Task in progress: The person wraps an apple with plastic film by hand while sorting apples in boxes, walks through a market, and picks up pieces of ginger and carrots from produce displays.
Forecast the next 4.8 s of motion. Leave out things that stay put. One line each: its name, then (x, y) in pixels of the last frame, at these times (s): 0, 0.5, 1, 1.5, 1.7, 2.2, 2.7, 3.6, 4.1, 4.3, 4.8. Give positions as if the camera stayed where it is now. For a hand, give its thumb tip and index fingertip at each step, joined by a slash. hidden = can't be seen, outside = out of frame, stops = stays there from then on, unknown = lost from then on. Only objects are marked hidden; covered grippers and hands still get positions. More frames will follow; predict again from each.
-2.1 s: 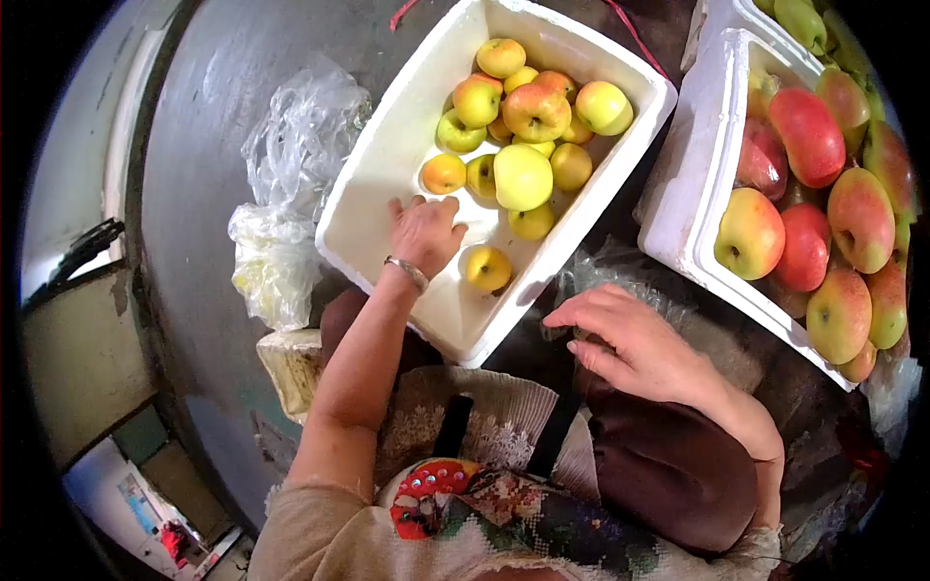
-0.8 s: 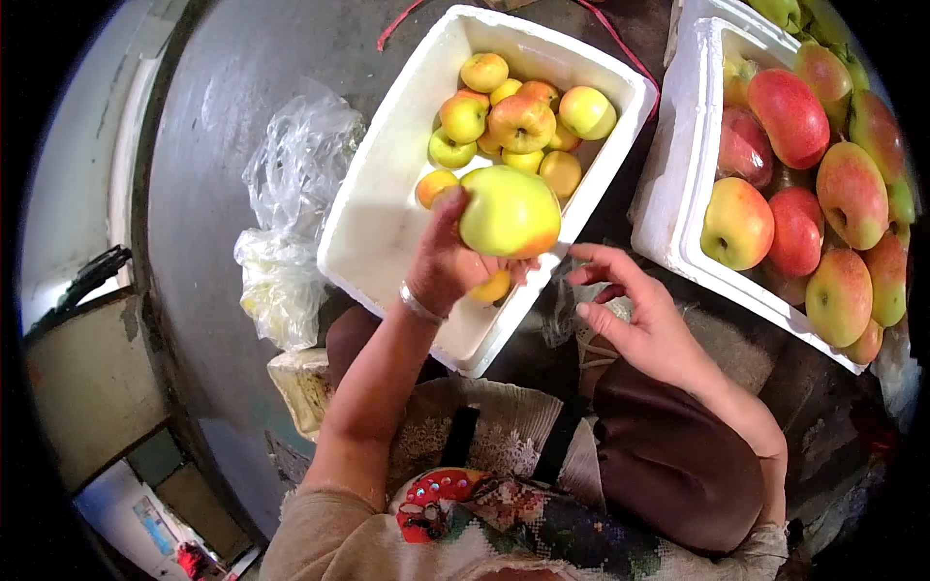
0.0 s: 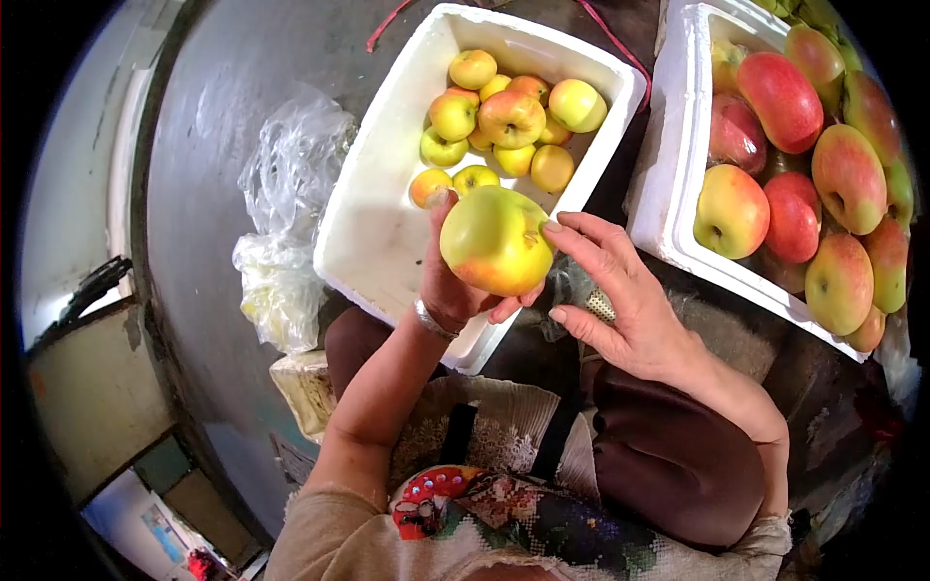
large yellow-green apple with a blemish: (497, 241) (499, 250) (496, 253) (497, 256) (501, 260) (559, 300) (576, 261) (582, 292) (604, 282) (603, 285) (591, 283)
piece of clear plastic film: hidden (439, 202) (439, 202) (439, 202) (439, 202) (439, 202) (443, 210) (478, 196) (482, 210) (486, 199) (525, 216)
left hand: (429, 189)/(537, 220) (447, 191)/(541, 226) (449, 195)/(537, 220) (452, 194)/(531, 222) (440, 197)/(534, 219) (501, 221)/(571, 242) (471, 221)/(440, 207) (440, 218)/(430, 197) (426, 215)/(417, 182) (441, 202)/(438, 154) (557, 290)/(560, 230)
right hand: (560, 318)/(557, 233) (563, 314)/(537, 253) (558, 320)/(543, 274) (560, 319)/(526, 271) (564, 318)/(536, 276) (557, 376)/(559, 234) (572, 322)/(583, 211) (603, 362)/(575, 228) (656, 333)/(583, 232) (659, 340)/(578, 229) (625, 346)/(579, 219)

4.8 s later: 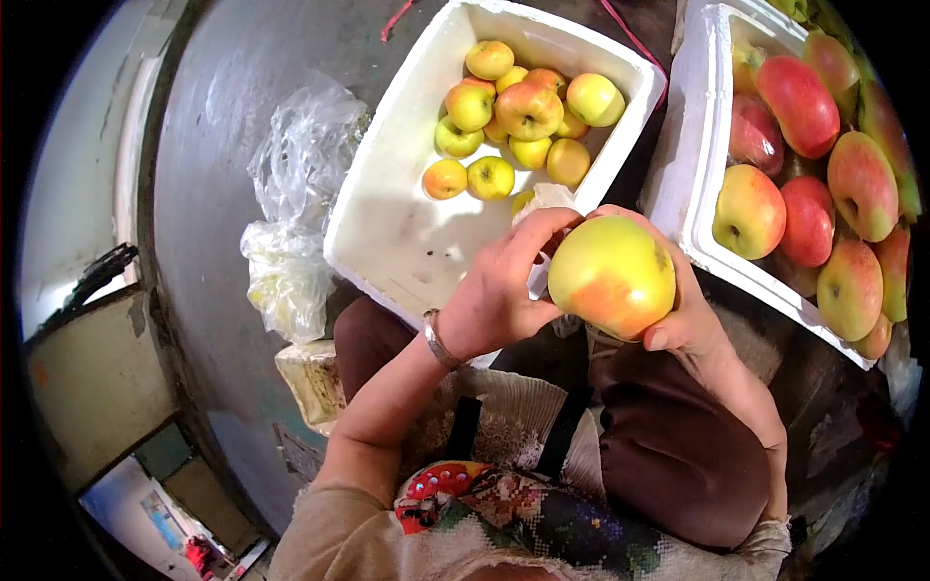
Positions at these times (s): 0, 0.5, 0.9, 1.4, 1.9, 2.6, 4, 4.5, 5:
large yellow-green apple with a blemish: (612, 277) (588, 305) (584, 310) (608, 285) (606, 264) (582, 269) (569, 267) (536, 254) (525, 252)
piece of clear plastic film: (549, 206) (555, 229) (539, 243) (536, 246) (535, 225) (543, 221) (540, 211) (551, 207) (544, 202)
left hand: (576, 284)/(582, 222) (519, 242)/(538, 226) (506, 228)/(516, 202) (528, 263)/(538, 228) (513, 255)/(504, 240) (532, 252)/(534, 241) (583, 317)/(554, 234) (554, 288)/(506, 212) (539, 284)/(500, 213)
right hand: (647, 342)/(600, 212) (592, 374)/(585, 247) (585, 372)/(577, 257) (637, 339)/(598, 229) (610, 329)/(607, 207) (565, 322)/(593, 217) (593, 259)/(587, 221) (594, 255)/(588, 242) (579, 285)/(567, 277)

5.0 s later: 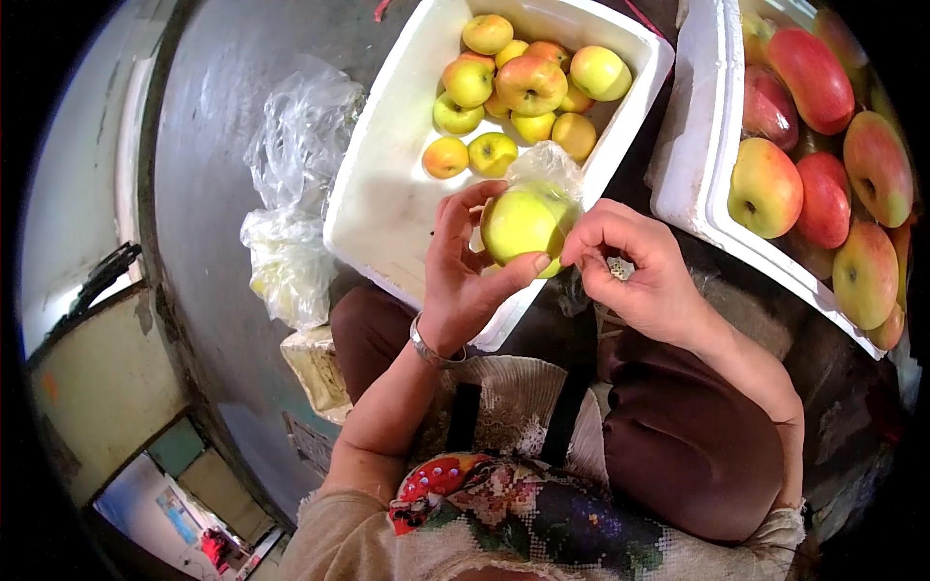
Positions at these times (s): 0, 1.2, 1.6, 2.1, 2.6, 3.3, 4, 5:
large yellow-green apple with a blemish: (529, 229) (524, 215) (527, 200) (515, 188) (423, 189) (423, 197) (503, 199) (517, 171)
piece of clear plastic film: (546, 174) (531, 176) (519, 189) (484, 189) (429, 182) (428, 197) (509, 163) (518, 144)
left hand: (544, 263)/(501, 189) (485, 203)/(491, 180) (473, 211)/(480, 185) (509, 212)/(515, 208) (429, 189)/(419, 163) (439, 222)/(414, 175) (479, 223)/(479, 148) (516, 209)/(477, 127)
right hand: (587, 264)/(574, 255) (554, 260)/(540, 240) (557, 229)/(550, 182) (550, 237)/(541, 211) (580, 206)/(569, 188) (579, 204)/(569, 190) (560, 238)/(556, 164) (564, 231)/(574, 227)

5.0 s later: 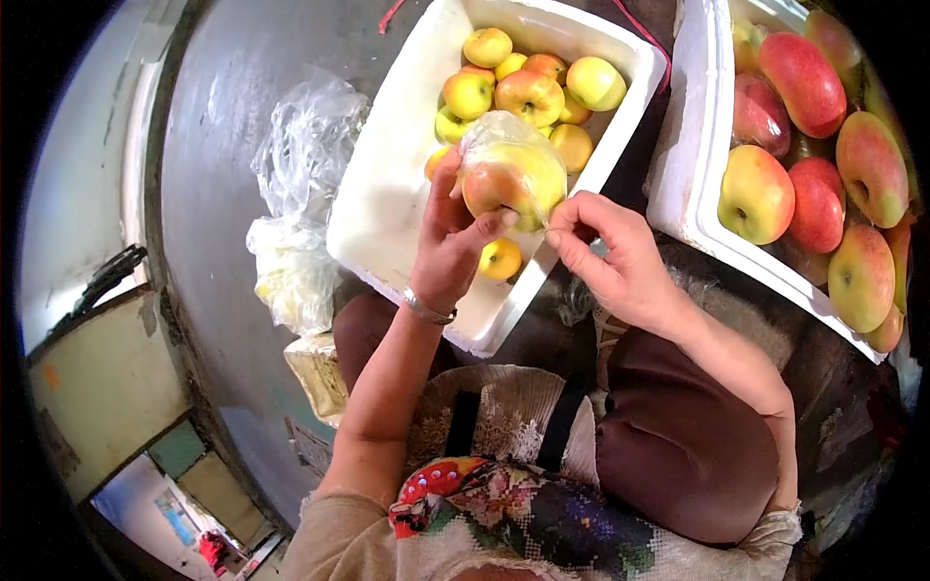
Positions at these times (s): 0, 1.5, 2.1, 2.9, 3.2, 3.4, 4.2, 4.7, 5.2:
large yellow-green apple with a blemish: (513, 183) (570, 211) (572, 212) (553, 235) (553, 232) (556, 218) (554, 215) (564, 243) (562, 248)
piece of clear plastic film: (513, 157) (566, 247) (548, 218) (526, 244) (543, 240) (544, 223) (548, 217) (556, 242) (554, 246)
left hand: (512, 220)/(475, 140) (523, 238)/(518, 189) (517, 230)/(496, 167) (433, 189)/(434, 142) (520, 261)/(523, 204) (518, 251)/(506, 212) (489, 221)/(487, 221) (495, 259)/(509, 258) (482, 258)/(499, 245)
right hand: (557, 241)/(567, 237) (576, 223)/(574, 165) (610, 213)/(587, 157) (554, 280)/(560, 176) (553, 285)/(555, 195) (555, 259)/(568, 167) (569, 248)/(562, 186) (600, 183)/(575, 255) (602, 218)/(564, 252)

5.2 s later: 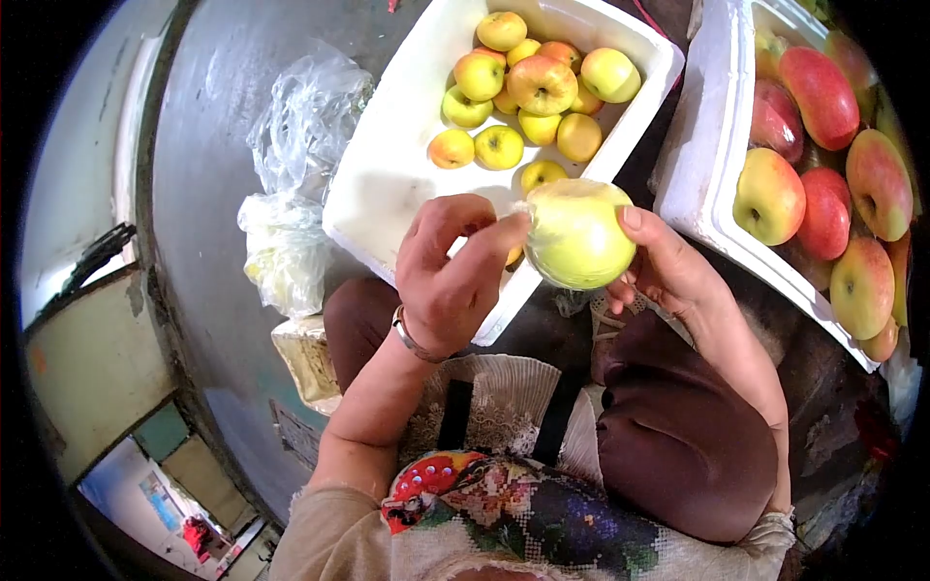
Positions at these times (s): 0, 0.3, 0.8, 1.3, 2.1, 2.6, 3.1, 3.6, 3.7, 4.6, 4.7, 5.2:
large yellow-green apple with a blemish: (580, 234) (577, 213) (585, 217) (568, 228) (559, 213) (576, 231) (728, 242) (812, 255) (825, 257) hidden hidden hidden
piece of clear plastic film: (574, 231) (571, 212) (576, 220) (559, 231) (562, 212) (579, 229) (728, 242) (810, 251) (823, 253) hidden hidden hidden
left hand: (498, 239)/(519, 226) (508, 227)/(520, 205) (484, 207)/(478, 155) (498, 208)/(563, 184) (583, 274)/(536, 160) (588, 318)/(529, 168) (634, 318)/(580, 158) (593, 267)/(628, 203) (594, 266)/(632, 205) (587, 270)/(621, 211) (587, 271)/(621, 212) (587, 270)/(614, 222)
right hand: (625, 206)/(579, 239) (598, 254)/(581, 178) (619, 218)/(581, 167) (611, 207)/(576, 167) (557, 282)/(599, 145) (600, 316)/(585, 163) (713, 348)/(769, 160) (814, 357)/(836, 183) (833, 359)/(852, 184) unknown

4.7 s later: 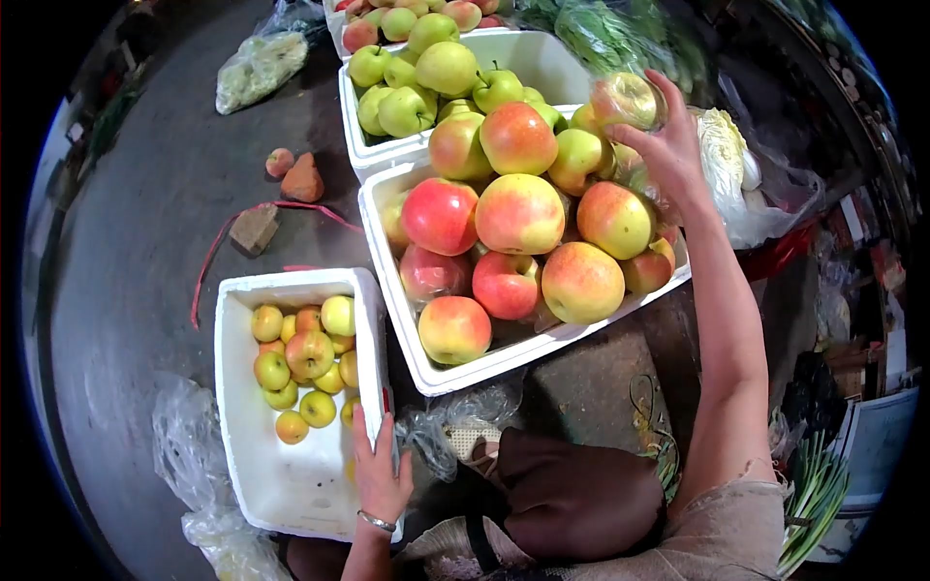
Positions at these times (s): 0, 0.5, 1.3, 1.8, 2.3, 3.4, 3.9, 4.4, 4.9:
large yellow-green apple with a blemish: (625, 105) (584, 96) (587, 97) (587, 97) (587, 97) (587, 97) (587, 97) (587, 97) hidden
piece of clear plastic film: (625, 105) (584, 96) (587, 97) (587, 97) (587, 97) (587, 97) (587, 97) (587, 97) hidden
large red and yellow apple: (310, 354) (310, 354) (310, 354) (310, 354) (318, 380) (599, 178) (591, 170) (582, 167) (456, 252)
left hand: (403, 458)/(387, 414) (403, 457)/(390, 421) (402, 453)/(382, 413) (314, 376)/(277, 338) (330, 394)/(305, 363) (349, 447)/(334, 416) (351, 447)/(336, 419) (352, 450)/(339, 422) (321, 448)/(299, 425)
right hand: (615, 128)/(649, 75) (581, 112)/(602, 62) (426, 394)/(386, 353) (407, 486)/(384, 476) (416, 481)/(391, 472) (612, 220)/(627, 128) (593, 194)/(601, 127) (573, 204)/(614, 120) (438, 439)/(397, 409)

